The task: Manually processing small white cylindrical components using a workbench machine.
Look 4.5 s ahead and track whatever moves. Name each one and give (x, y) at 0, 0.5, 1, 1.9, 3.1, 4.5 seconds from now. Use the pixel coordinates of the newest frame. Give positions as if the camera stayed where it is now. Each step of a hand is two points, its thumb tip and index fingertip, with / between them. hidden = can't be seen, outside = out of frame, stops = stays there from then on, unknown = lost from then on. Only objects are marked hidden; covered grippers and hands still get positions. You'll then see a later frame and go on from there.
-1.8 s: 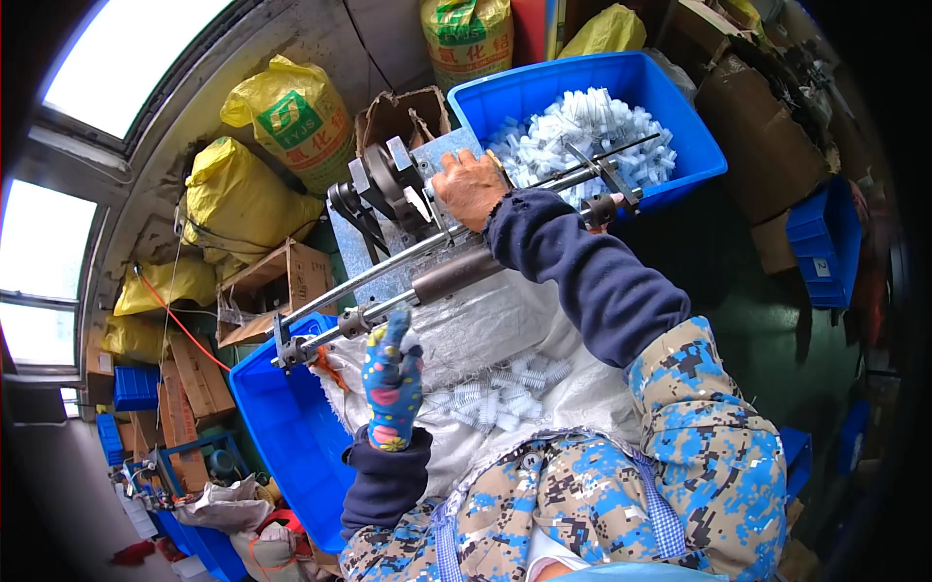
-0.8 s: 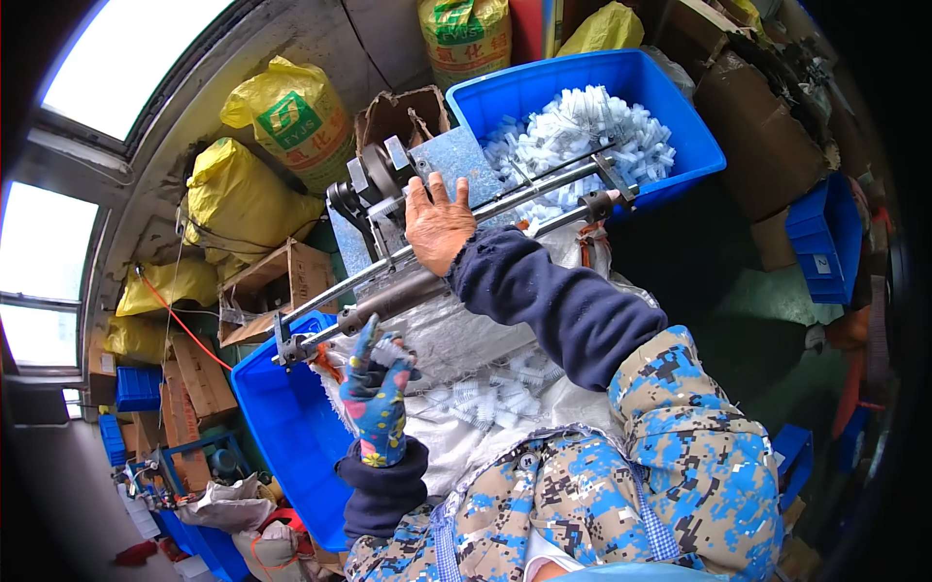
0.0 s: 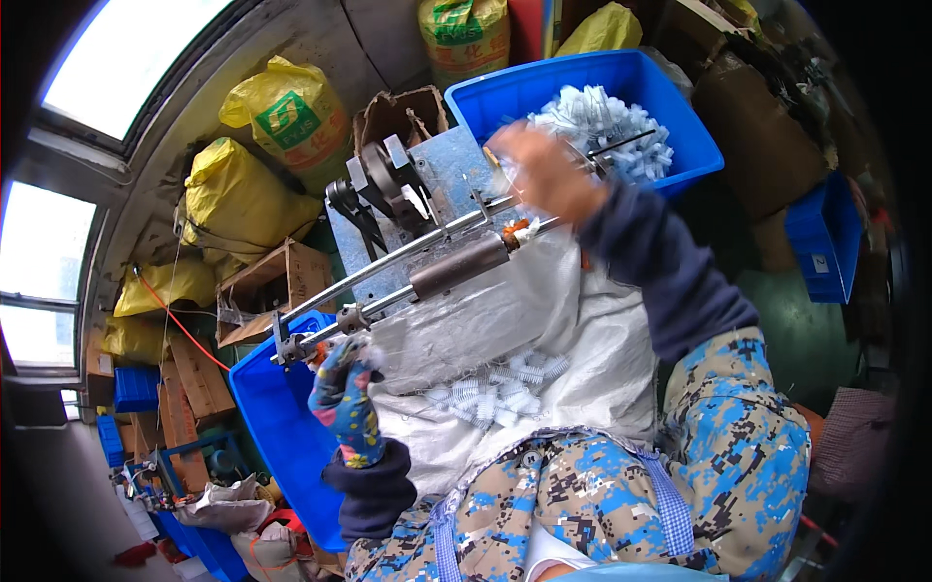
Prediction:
small white bristle brush: (504, 172) (433, 183) (436, 183) (431, 187) (429, 183) hidden
left hand: (367, 365)/(348, 342) (457, 426)/(463, 386) (410, 374)/(422, 357) (424, 367)/(419, 348) (412, 372)/(403, 348) (383, 370)/(410, 338)
right hand: (501, 189)/(497, 167) (454, 184)/(448, 181) (452, 183)/(450, 179) (452, 184)/(448, 181) (464, 198)/(458, 170) (449, 184)/(446, 182)

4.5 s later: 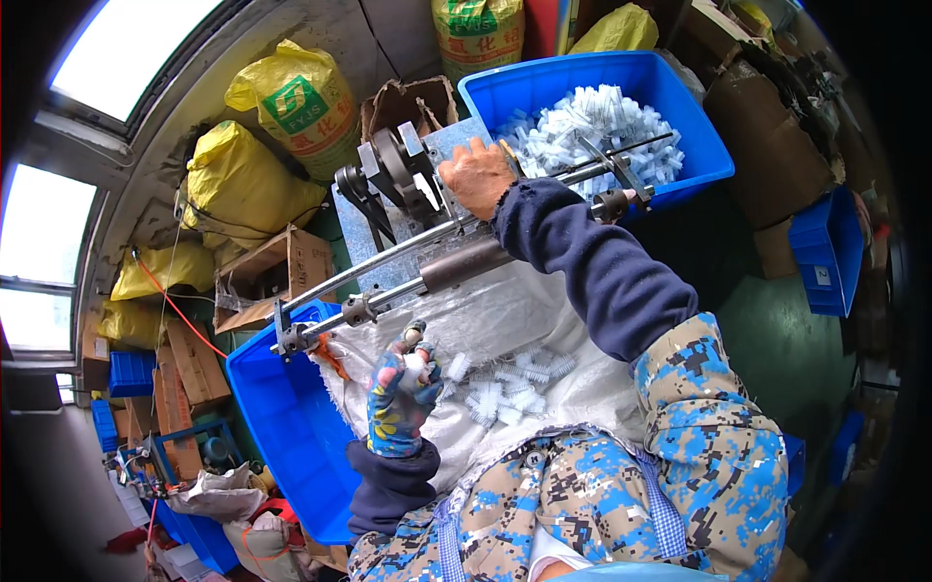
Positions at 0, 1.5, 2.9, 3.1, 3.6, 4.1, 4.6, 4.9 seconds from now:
sliding carriage with brown metal sleeve: (466, 263) (476, 259) (466, 264) (470, 262) (427, 278) (469, 261) stops
small white bristle brush: (414, 367) (389, 368) (443, 178) (449, 170) (412, 188) hidden hidden hidden
small white bristle brush: hidden hidden (435, 333) (420, 338) (388, 344) (404, 336) (457, 326) (444, 181)
left hand: (389, 366)/(415, 333) (363, 375)/(375, 345) (434, 351)/(425, 300) (434, 357)/(403, 302) (413, 356)/(371, 307) (402, 344)/(385, 315) (428, 337)/(417, 307) (376, 343)/(371, 319)
right hand: (459, 177)/(456, 175) (496, 154)/(490, 151) (456, 177)/(451, 174) (474, 170)/(469, 157) (448, 204)/(441, 172) (502, 156)/(496, 140) (471, 300)/(446, 269) (466, 184)/(462, 182)

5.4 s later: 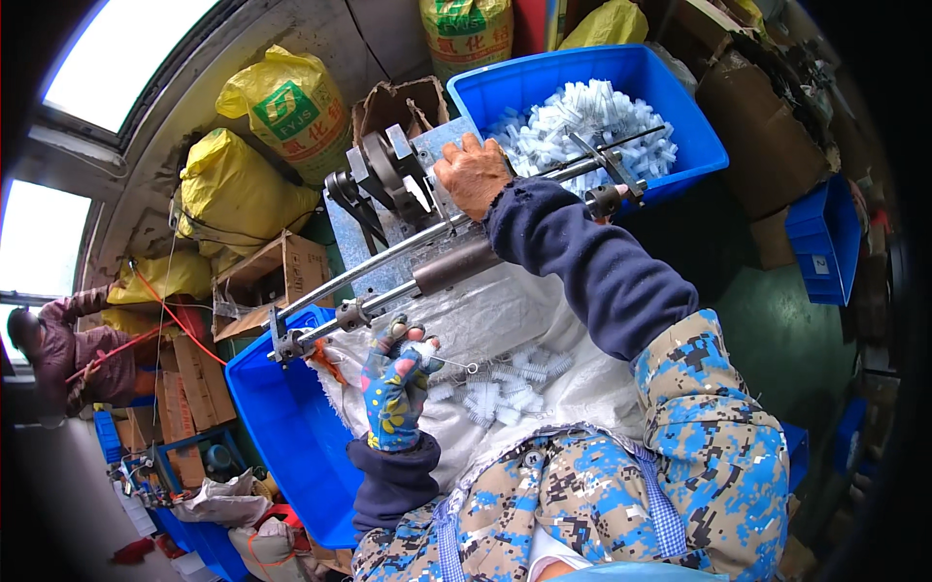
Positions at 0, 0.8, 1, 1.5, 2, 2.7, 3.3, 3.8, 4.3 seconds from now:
sliding carriage with brown metal sleeve: (459, 265) (458, 264) (465, 261) (449, 269) (429, 278) (454, 266) (457, 263) (457, 265) (447, 268)
small white bristle brush: (434, 178) (439, 174) (444, 171) (428, 177) (408, 189) hidden hidden hidden hidden
small white bristle brush: (421, 354) (418, 356) (419, 361) (429, 359) (415, 363) (460, 308) (431, 174) stops
small white bristle brush: hidden hidden hidden hidden hidden hidden hidden (475, 388) (498, 364)
left hand: (408, 361)/(401, 327) (403, 363)/(398, 330) (404, 365)/(398, 331) (411, 364)/(407, 330) (398, 371)/(387, 337) (399, 356)/(371, 324) (460, 413)/(469, 382) (448, 394)/(456, 378) (473, 395)/(480, 378)
right hand: (452, 178)/(447, 171) (477, 194)/(470, 155) (481, 193)/(476, 150) (464, 204)/(459, 163) (447, 203)/(441, 170) (464, 275)/(435, 236) (449, 175)/(448, 172) (447, 177)/(444, 175) (461, 200)/(458, 160)

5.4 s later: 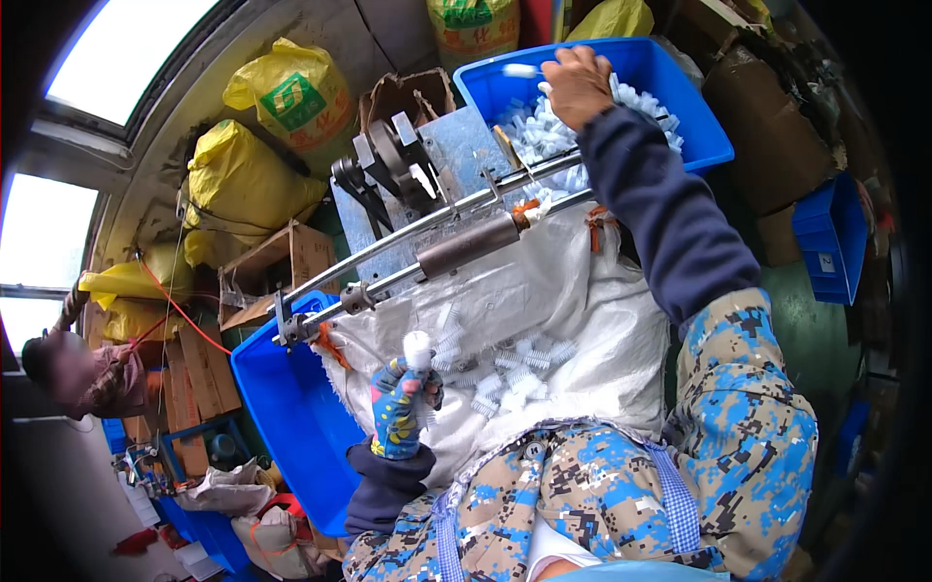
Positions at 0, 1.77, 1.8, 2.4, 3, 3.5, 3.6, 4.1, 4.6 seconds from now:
sliding carriage with brown metal sleeve: (467, 246) (463, 253) (463, 253) (460, 254) (442, 260) (465, 249) stops
small white bristle brush: (418, 349) (437, 166) (436, 166) (431, 167) (421, 168) (472, 180) hidden hidden hidden
small white bristle brush: hidden (454, 341) (454, 341) (455, 341) (454, 339) (432, 359) (435, 348) (433, 342) (438, 165)
left hand: (421, 375)/(430, 363) (451, 367)/(463, 345) (451, 366)/(463, 345) (453, 367)/(464, 345) (453, 371)/(460, 343) (413, 372)/(413, 350) (412, 365)/(409, 340) (416, 346)/(410, 317) (445, 350)/(441, 326)
right hand: (531, 99)/(530, 91) (456, 169)/(455, 165) (456, 169)/(455, 165) (452, 169)/(447, 169) (460, 193)/(454, 155) (485, 162)/(477, 145) (493, 140)/(486, 130) (452, 307)/(422, 278) (455, 167)/(451, 164)

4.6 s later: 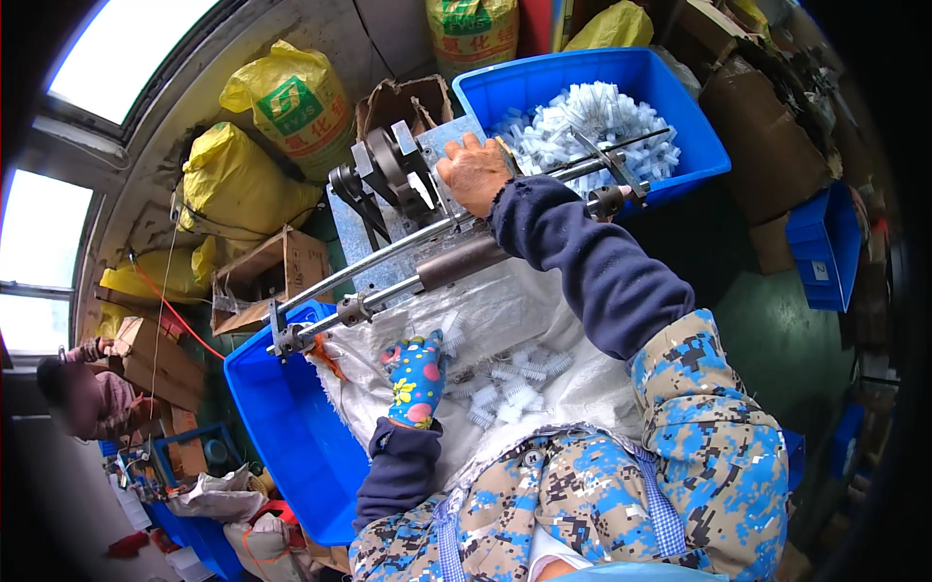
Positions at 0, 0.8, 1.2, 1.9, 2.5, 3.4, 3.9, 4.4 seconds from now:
sliding carriage with brown metal sleeve: (463, 260) (463, 259) (406, 286) (466, 257) stops
small white bristle brush: (437, 173) (441, 169) (396, 191) (489, 102) hidden hidden hidden hidden
small white bristle brush: (451, 340) (454, 342) (451, 348) (431, 344) (453, 189) (460, 333) (384, 424) (422, 562)
small white bristle brush: hidden hidden hidden hidden (426, 372) (427, 338) (450, 359) (472, 378)
left hand: (441, 360)/(437, 336) (433, 355)/(443, 335) (430, 362)/(439, 343) (412, 360)/(419, 343) (435, 380)/(425, 344) (423, 371)/(450, 357) (413, 425)/(394, 413) (426, 557)/(423, 555)
right hand: (454, 176)/(450, 172) (480, 194)/(478, 154) (430, 208)/(425, 174) (534, 103)/(535, 99) (472, 197)/(472, 199) (447, 343)/(436, 334) (418, 422)/(400, 413) (490, 372)/(432, 368)

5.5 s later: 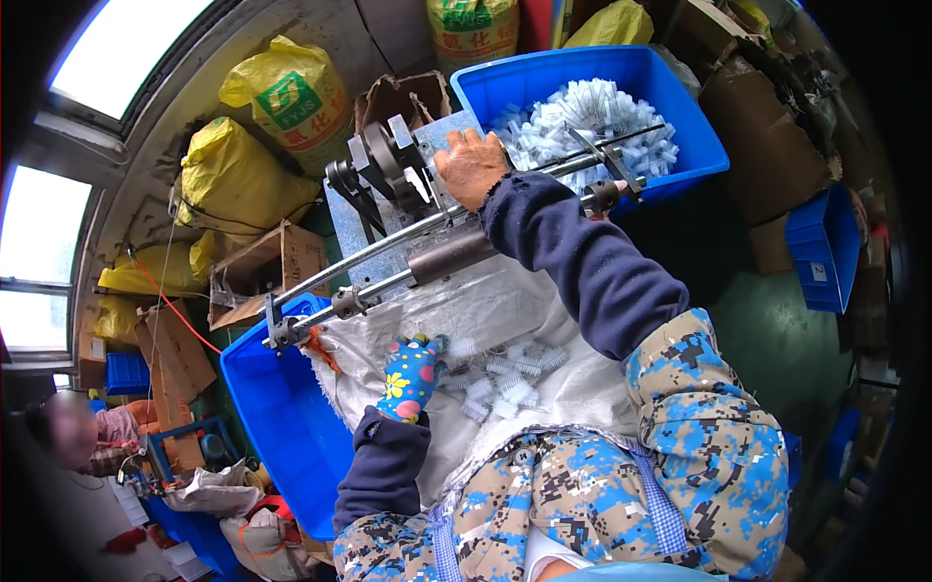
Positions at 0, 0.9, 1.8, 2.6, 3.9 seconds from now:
small white bristle brush: (460, 348) (456, 333) (405, 342) (434, 295) (434, 166)
left hand: (440, 365)/(443, 342) (446, 366)/(446, 349) (419, 377)/(415, 352) (451, 347)/(452, 329) (428, 372)/(424, 346)
right hand: (439, 174)/(445, 164) (470, 169)/(466, 149) (459, 188)/(456, 156) (438, 312)/(424, 302) (455, 164)/(451, 159)

